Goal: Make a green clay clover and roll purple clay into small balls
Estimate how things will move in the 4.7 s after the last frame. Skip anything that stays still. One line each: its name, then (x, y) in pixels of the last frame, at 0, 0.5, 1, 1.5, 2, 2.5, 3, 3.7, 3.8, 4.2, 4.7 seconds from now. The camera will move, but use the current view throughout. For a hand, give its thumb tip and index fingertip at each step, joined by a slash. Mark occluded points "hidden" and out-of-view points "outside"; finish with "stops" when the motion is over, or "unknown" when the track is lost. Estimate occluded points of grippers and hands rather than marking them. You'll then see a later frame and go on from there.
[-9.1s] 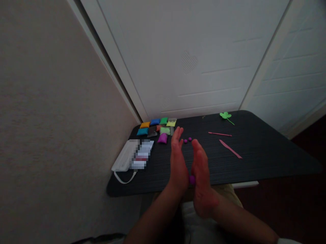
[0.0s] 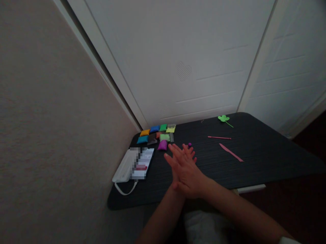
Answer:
purple clay ball: hidden (189, 168) (187, 169) (200, 176) (204, 174) (199, 131) (194, 140) (194, 143) stops
right hand: (169, 190)/(164, 157) (201, 148)/(202, 131) (196, 176)/(194, 165) (200, 180)/(201, 172) (206, 177)/(207, 169) (200, 137)/(197, 131) (194, 141)/(191, 139) (194, 145)/(192, 142) stops

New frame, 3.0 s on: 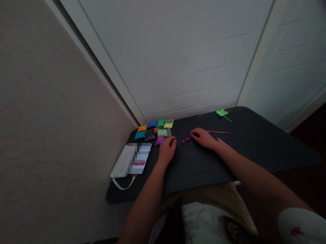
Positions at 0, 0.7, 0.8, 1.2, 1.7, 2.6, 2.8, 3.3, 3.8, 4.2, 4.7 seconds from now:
small purple clay piece: hidden hidden hidden hidden (172, 150) (170, 147) (168, 146) (162, 144) (164, 136) (155, 142) (162, 136)
left hand: (177, 140)/(177, 137) (176, 142)/(177, 140) (176, 142)/(177, 140) (174, 146)/(177, 141) (172, 153)/(178, 147) (173, 142)/(174, 139) (170, 140)/(172, 142) (159, 135)/(163, 147) (162, 137)/(162, 135) (153, 135)/(159, 144) (161, 136)/(163, 135)

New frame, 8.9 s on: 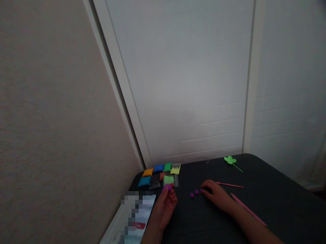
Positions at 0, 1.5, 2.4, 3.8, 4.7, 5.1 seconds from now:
left hand: (169, 190)/(170, 185) (170, 192)/(169, 183) (169, 189)/(170, 186) (164, 186)/(169, 196) (168, 188)/(171, 189) (168, 188)/(171, 188)
right hand: (204, 191)/(201, 188) (204, 190)/(201, 187) (208, 183)/(205, 181) stops

